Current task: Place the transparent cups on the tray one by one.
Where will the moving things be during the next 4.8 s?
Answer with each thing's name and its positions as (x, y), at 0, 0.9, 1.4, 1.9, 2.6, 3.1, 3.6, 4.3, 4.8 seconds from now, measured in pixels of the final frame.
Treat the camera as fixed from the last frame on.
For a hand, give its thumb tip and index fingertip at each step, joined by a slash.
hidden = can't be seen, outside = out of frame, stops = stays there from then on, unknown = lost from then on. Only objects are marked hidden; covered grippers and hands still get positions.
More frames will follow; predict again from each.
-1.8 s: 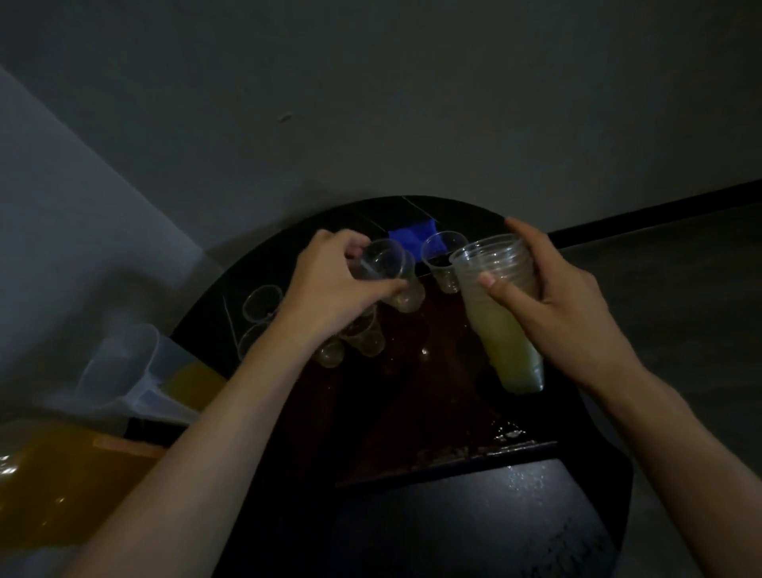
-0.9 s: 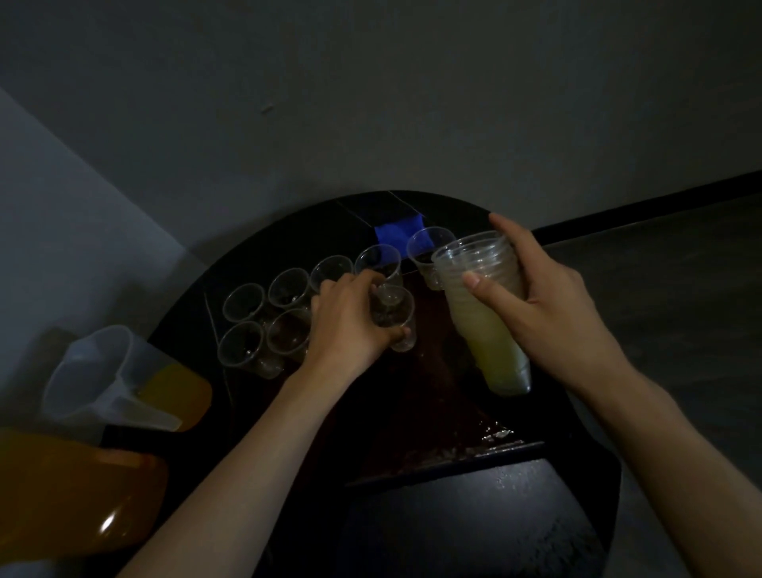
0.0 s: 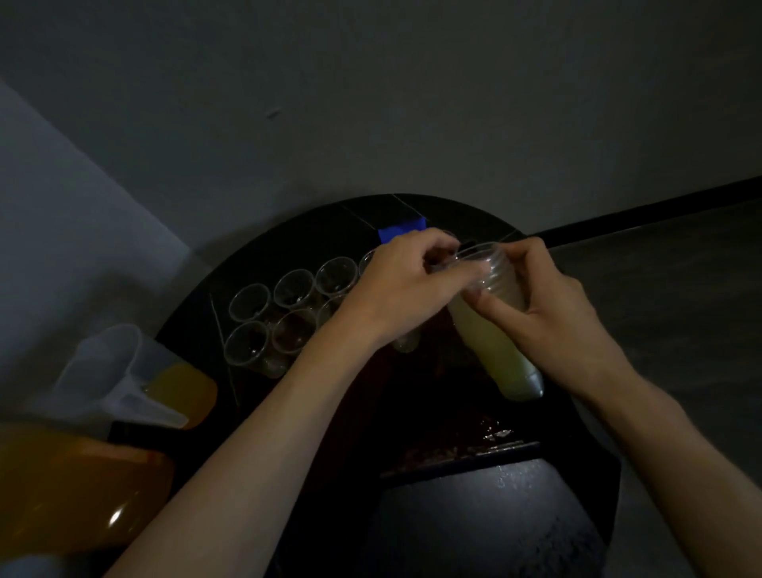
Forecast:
stack of transparent plastic cups: (495, 322) (550, 294) (542, 283) (541, 283) (538, 284) (446, 332) (308, 406) (325, 412) (330, 404)
transparent plastic cup: (475, 272) (449, 258) (457, 292) (459, 297) (459, 300) (400, 333) stops
transparent plastic cup: hidden hidden hidden hidden hidden (423, 273) (274, 364) (172, 407) (239, 406)
left hand: (486, 263)/(469, 246) (469, 250)/(431, 233) (477, 302)/(442, 269) (480, 302)/(443, 267) (481, 288)/(444, 252) (453, 263)/(440, 264) (303, 353)/(301, 345) (210, 400)/(177, 351) (273, 410)/(231, 367)
right hand: (475, 295)/(486, 250) (555, 234)/(579, 211) (542, 235)/(569, 205) (538, 234)/(570, 206) (536, 236)/(564, 206) (424, 290)/(433, 225) (281, 396)/(309, 311) (303, 391)/(332, 307) (314, 377)/(335, 305)

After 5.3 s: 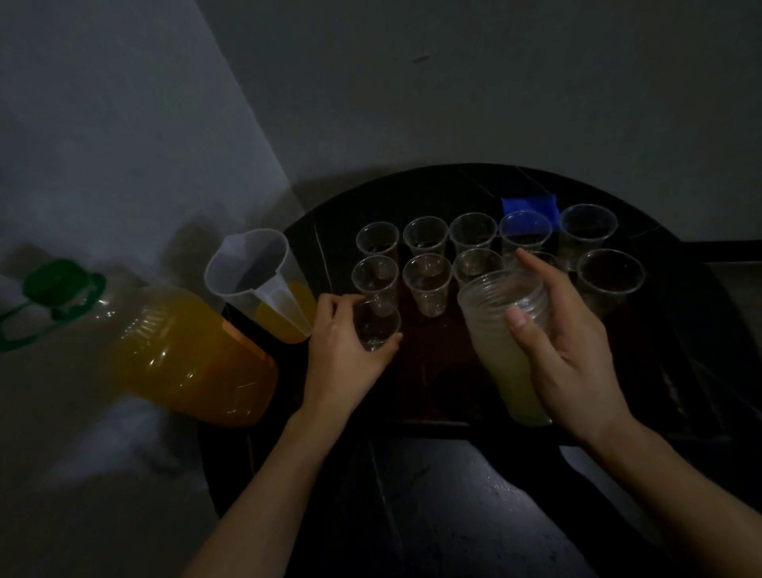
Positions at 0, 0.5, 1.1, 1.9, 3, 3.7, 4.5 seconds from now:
stack of transparent plastic cups: (507, 342) (509, 343) (508, 348) (527, 322) (595, 312) (584, 318) (550, 336)
transparent plastic cup: (375, 324) (370, 325) (382, 329) (405, 336) stops
transparent plastic cup: hidden hidden hidden (512, 285) (438, 317) (438, 323) (446, 336)
left hand: (398, 334)/(367, 296) (396, 338)/(364, 299) (451, 273)/(454, 273) (528, 279)/(507, 273) (459, 333)/(427, 279) (459, 337)/(431, 298) (536, 252)/(518, 276)
right hand: (515, 309)/(518, 250) (516, 307)/(520, 252) (499, 316)/(514, 269) (500, 322)/(525, 258) (611, 263)/(614, 219) (591, 268)/(603, 231) (542, 302)/(543, 240)

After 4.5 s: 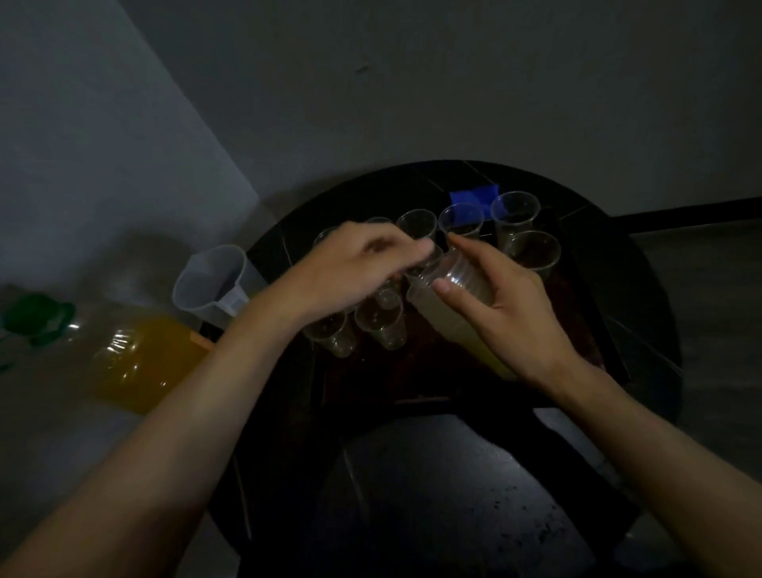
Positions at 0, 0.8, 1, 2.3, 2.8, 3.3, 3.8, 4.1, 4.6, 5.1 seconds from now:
stack of transparent plastic cups: (458, 310) (474, 299) (477, 296) (539, 283) (522, 294) (534, 283) (530, 281) (533, 280) (538, 277) (540, 280)
transparent plastic cup: hidden (448, 276) (443, 261) (438, 312) (452, 317) stops
transparent plastic cup: hidden hidden hidden hidden hidden (512, 262) (512, 256) (506, 238) (519, 253) (521, 259)
left hand: (431, 241)/(429, 263) (475, 268)/(451, 274) (449, 226)/(433, 242) (461, 331)/(431, 274) (504, 237)/(500, 274) (520, 244)/(515, 256) (525, 224)/(500, 248) (517, 199)/(496, 224) (533, 221)/(513, 235) (536, 223)/(512, 239)
right hand: (441, 282)/(450, 230) (447, 290)/(460, 244) (457, 288)/(469, 235) (536, 238)/(554, 195) (506, 282)/(536, 211) (511, 287)/(524, 227) (518, 278)/(524, 227) (522, 274)/(530, 225) (526, 273)/(540, 215) (523, 282)/(537, 222)

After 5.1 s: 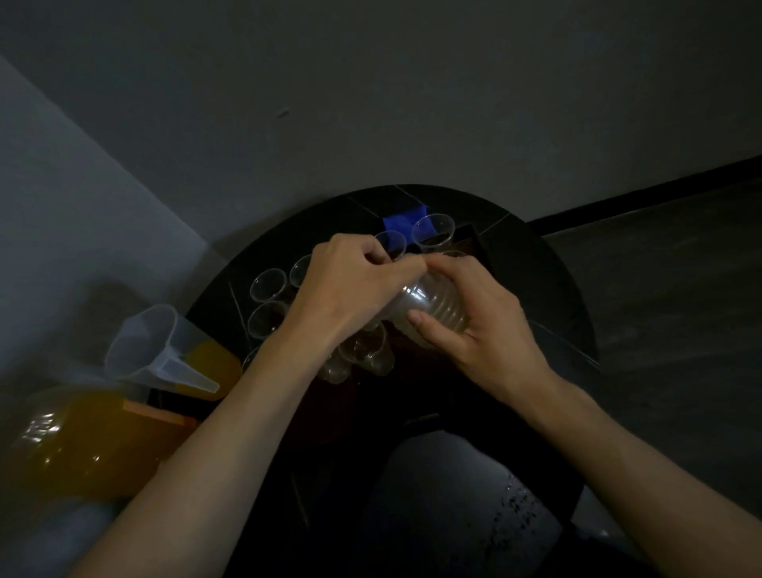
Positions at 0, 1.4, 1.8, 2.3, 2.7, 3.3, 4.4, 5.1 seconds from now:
stack of transparent plastic cups: (431, 307) (498, 274) (493, 275) (492, 281) (485, 288) (523, 273) (558, 266) (554, 268)
transparent plastic cup: (410, 291) (422, 332) (418, 328) stops
transparent plastic cup: hidden hidden hidden hidden (466, 259) (435, 201) (470, 318) (472, 316)
left hand: (420, 255)/(407, 271) (445, 348)/(426, 297) (442, 344)/(422, 300) (453, 333)/(422, 303) (482, 235)/(465, 231) (445, 147)/(417, 141) (495, 337)/(480, 289) (498, 335)/(475, 290)
right hand: (414, 313)/(422, 253) (499, 237)/(520, 200) (495, 240)/(515, 205) (490, 247)/(510, 210) (475, 267)/(495, 214) (520, 235)/(539, 192) (582, 198)/(593, 193) (577, 198)/(589, 192)

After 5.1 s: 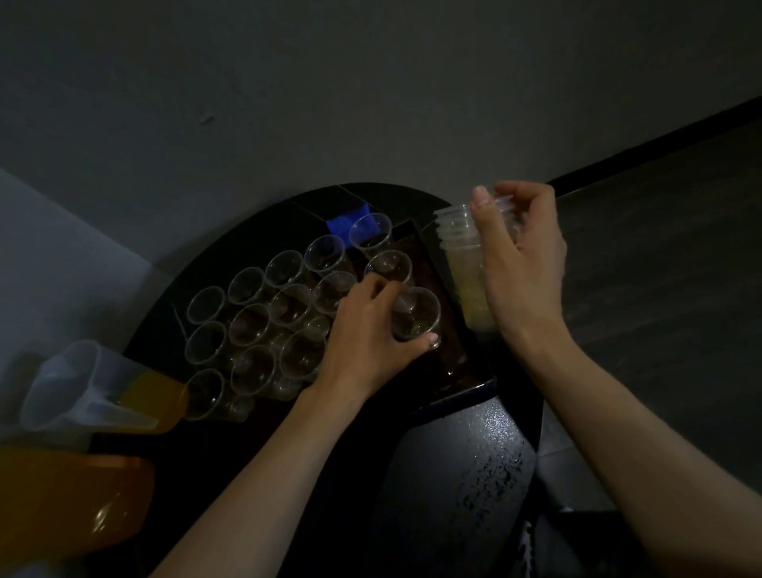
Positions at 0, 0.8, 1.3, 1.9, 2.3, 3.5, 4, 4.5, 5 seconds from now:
stack of transparent plastic cups: (473, 265) (322, 336) (238, 406) (252, 389) (256, 391) (259, 405) (236, 398) (245, 385) (311, 343)
transparent plastic cup: (416, 315) (432, 308) stops
transparent plastic cup: hidden (302, 313) (206, 389) (161, 440) (194, 452) (214, 455) stops
transparent plastic cup: hidden hidden hidden hidden hidden hidden (206, 398) (201, 387) (213, 416)
left hand: (434, 335)/(410, 291) (315, 289)/(317, 288) (188, 366)/(187, 353) (175, 453)/(139, 398) (213, 467)/(178, 404) (98, 392)/(145, 380) (222, 370)/(234, 376) (199, 342)/(211, 369) (240, 420)/(212, 384)
right hand: (482, 192)/(499, 184) (271, 336)/(305, 287) (192, 448)/(230, 360) (216, 405)/(254, 332) (219, 405)/(254, 337) (217, 401)/(258, 337) (196, 440)/(219, 347) (211, 421)/(233, 342) (272, 338)/(304, 275)

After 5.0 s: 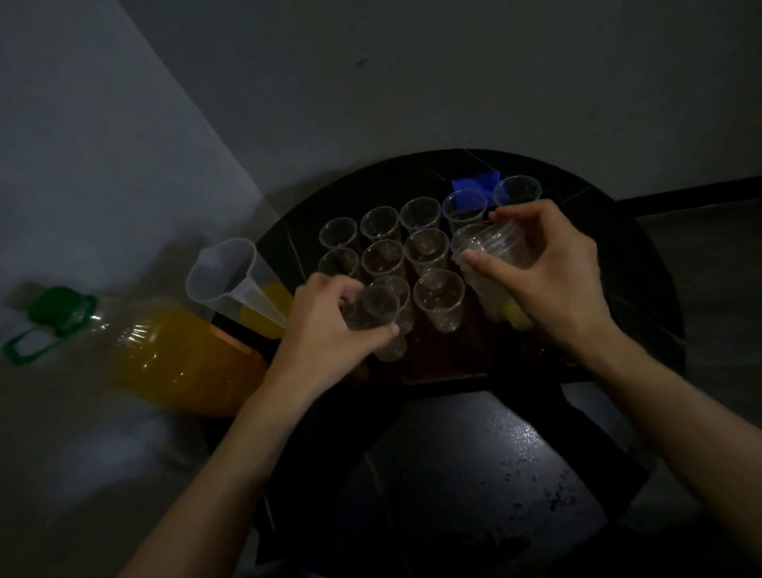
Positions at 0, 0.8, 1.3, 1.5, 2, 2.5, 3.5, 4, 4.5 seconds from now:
stack of transparent plastic cups: (497, 269) (509, 273) (510, 272) (508, 272) (502, 275) (493, 284) (562, 257) stops
transparent plastic cup: (376, 318) (396, 344) (394, 345) (393, 345) (396, 348) (396, 348) (396, 348) hidden hidden
transparent plastic cup: hidden hidden hidden hidden hidden (469, 271) (428, 272) (454, 330) (452, 342)
left hand: (397, 329)/(373, 293) (422, 362)/(386, 310) (419, 366)/(386, 312) (421, 364)/(385, 311) (346, 262)/(363, 280) (493, 259)/(475, 267) (454, 285)/(427, 249) (480, 349)/(451, 282) (473, 365)/(450, 295)
right hand: (470, 254)/(498, 206) (476, 254)/(508, 208) (477, 253)/(509, 208) (476, 253)/(509, 208) (471, 260)/(501, 209) (456, 300)/(487, 203) (531, 238)/(584, 167) (532, 233)/(584, 170) (532, 236)/(580, 173)

